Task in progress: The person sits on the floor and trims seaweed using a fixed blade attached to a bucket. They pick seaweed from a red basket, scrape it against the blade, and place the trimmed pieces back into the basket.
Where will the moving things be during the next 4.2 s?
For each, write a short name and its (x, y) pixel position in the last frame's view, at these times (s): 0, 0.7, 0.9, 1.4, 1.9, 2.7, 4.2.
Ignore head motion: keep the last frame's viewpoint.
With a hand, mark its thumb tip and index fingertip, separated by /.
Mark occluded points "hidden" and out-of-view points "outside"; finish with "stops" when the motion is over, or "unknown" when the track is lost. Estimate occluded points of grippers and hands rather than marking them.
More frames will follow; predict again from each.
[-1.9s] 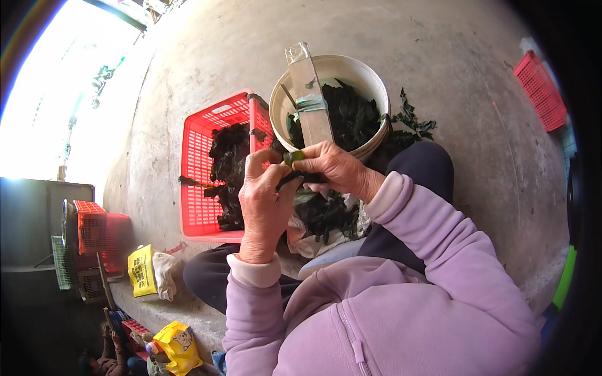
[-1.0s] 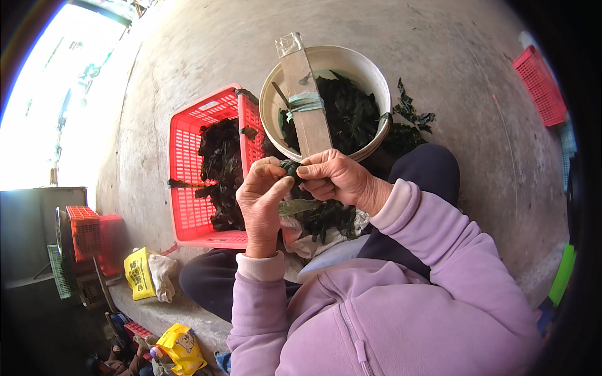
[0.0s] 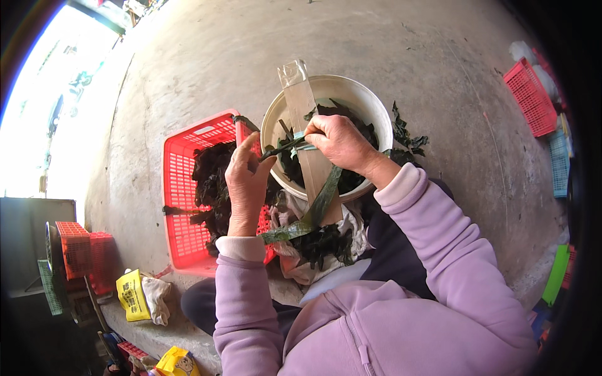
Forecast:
narrow green seaweed strip: (322, 193) (324, 179) (326, 184) (329, 212) (306, 235) (306, 224) (325, 182)
left hand: (272, 156)/(258, 138) (280, 150)/(271, 141) (295, 183)/(309, 192) (301, 206)/(307, 200) (303, 236)/(297, 225) (289, 213)/(290, 212) (302, 181)/(329, 174)
right hand: (308, 135)/(312, 135) (310, 127)/(314, 131) (328, 116)/(329, 120) (350, 179)/(345, 180) (310, 220)/(309, 223) (320, 217)/(311, 220) (350, 153)/(342, 157)

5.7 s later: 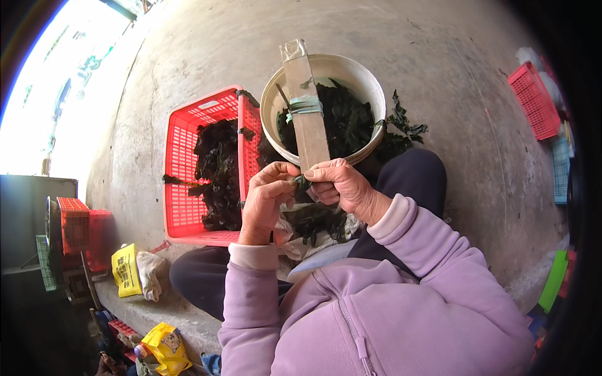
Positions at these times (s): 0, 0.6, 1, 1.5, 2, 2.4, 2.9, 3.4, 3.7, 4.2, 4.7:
narrow green seaweed strip: (300, 184) (306, 202) (302, 177) (294, 182) (305, 141) (315, 137) (310, 128) (301, 154) (306, 157) (294, 167) (306, 180)
left hand: (294, 183)/(293, 174) (287, 179)/(285, 172) (303, 185)/(292, 180) (231, 163)/(240, 162) (266, 116)/(261, 114) (280, 113)/(275, 107) (283, 133)/(299, 123) (281, 152)/(291, 148) (271, 154)/(278, 155) (290, 174)/(285, 162) (293, 183)/(294, 165)
right hand: (312, 177)/(324, 185) (317, 188)/(327, 201) (312, 171)/(316, 183) (313, 164)/(321, 169) (306, 108)/(310, 107) (308, 94)/(313, 103) (345, 109)/(328, 109) (324, 131)/(314, 133) (323, 132)/(316, 131) (298, 157)/(296, 159) (313, 166)/(319, 179)

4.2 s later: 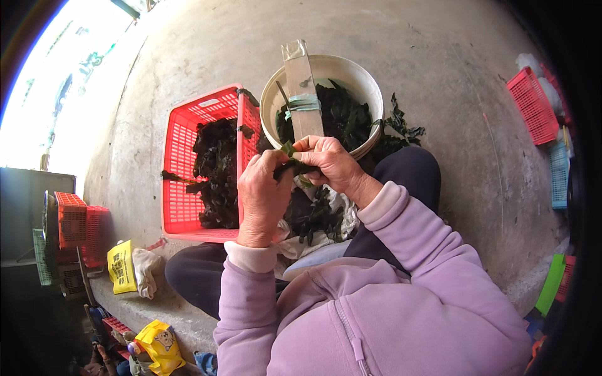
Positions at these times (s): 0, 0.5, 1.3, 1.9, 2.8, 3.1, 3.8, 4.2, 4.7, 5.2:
narrow green seaweed strip: (292, 163) (303, 174) (295, 164) (293, 138) (312, 79) (334, 133) (311, 165) (299, 162) (291, 174) (289, 185)
left hand: (287, 169)/(283, 157) (290, 177)/(291, 160) (288, 169)/(283, 167) (269, 141)/(261, 122) (294, 119)/(290, 107) (339, 145)/(342, 131) (286, 165)/(296, 161) (269, 159)/(269, 159) (305, 187)/(304, 187) (290, 190)/(286, 173)
right hand: (296, 153)/(294, 155) (311, 161)/(316, 173) (306, 161)/(302, 165) (319, 127)/(322, 128) (316, 74)/(318, 90) (343, 66)/(331, 83) (330, 145)/(326, 150) (319, 147)/(318, 150) (305, 159)/(300, 158) (301, 184)/(297, 184)

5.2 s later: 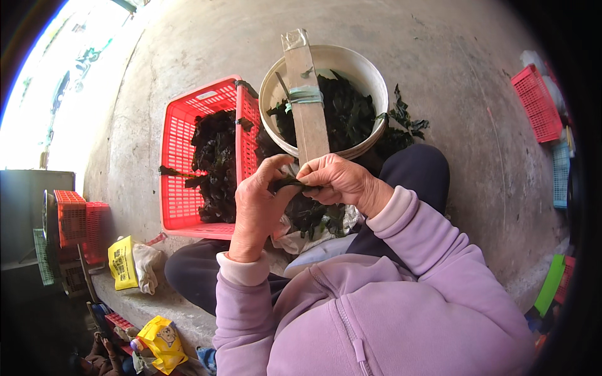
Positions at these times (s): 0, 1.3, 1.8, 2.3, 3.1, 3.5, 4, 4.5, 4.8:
narrow green seaweed strip: (290, 182) (295, 153) (287, 90) (309, 66) (325, 142) (301, 132) (301, 174) (299, 170) (299, 186)
left hand: (291, 188)/(287, 169) (263, 153)/(263, 136) (263, 102)/(258, 99) (303, 128)/(290, 104) (255, 200)/(259, 202) (244, 176)/(248, 166) (283, 179)/(299, 173) (272, 170)/(280, 170) (302, 194)/(300, 185)
right hand: (302, 181)/(299, 181) (324, 143)/(326, 145) (307, 81)/(311, 85) (324, 69)/(321, 80) (345, 74)/(326, 86) (311, 136)/(301, 147) (311, 146)/(300, 155) (311, 152)/(301, 149) (294, 175)/(284, 173)

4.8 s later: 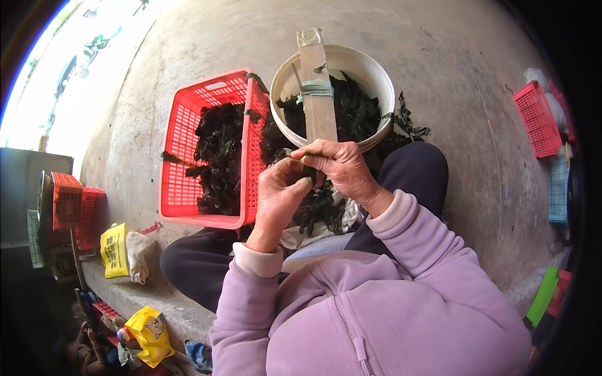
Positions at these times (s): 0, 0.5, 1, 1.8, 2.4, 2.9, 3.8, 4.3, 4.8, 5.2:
narrow green seaweed strip: (308, 172) (307, 176) (302, 170) (305, 163) (368, 110) hidden hidden hidden hidden hidden
broad dark seaweed frond: hidden hidden hidden hidden hidden (236, 198) (192, 174) (203, 175) (151, 145) (148, 169)
left hand: (309, 181)/(308, 172) (309, 183)/(305, 162) (309, 170)/(291, 158) (295, 169)/(292, 166) (214, 162)/(218, 162) (233, 197)/(225, 202) (179, 159)/(178, 155) (191, 184)/(180, 179) (180, 176)/(186, 177) (154, 183)/(149, 175)
right hand: (304, 160)/(294, 158) (308, 163)/(310, 178) (306, 169)/(307, 173) (313, 155)/(313, 167) (375, 115)/(369, 109) (390, 102)/(382, 103) (331, 126)/(324, 128) (197, 167)/(200, 166) (128, 140)/(133, 149) (150, 162)/(157, 158)

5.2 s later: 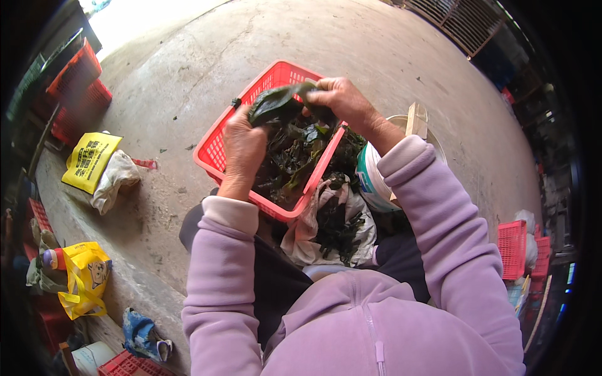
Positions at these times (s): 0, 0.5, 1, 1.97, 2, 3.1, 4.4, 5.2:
broad dark seaweed frond: (280, 102) (247, 60) (322, 121) (311, 201) (312, 198) (304, 202) (319, 197) (360, 96)
left hand: (271, 118)/(268, 107) (191, 8)/(191, 3) (299, 132)/(309, 121) (295, 172)/(309, 178) (296, 169)/(310, 175) (284, 181)/(297, 184) (310, 194)/(315, 187) (289, 179)/(280, 171)
right hand: (302, 99)/(298, 102) (303, 171)/(293, 171) (326, 73)/(308, 86) (323, 198)/(318, 198) (325, 199)/(321, 199) (336, 217)/(330, 213) (343, 210)/(341, 221) (485, 78)/(465, 67)

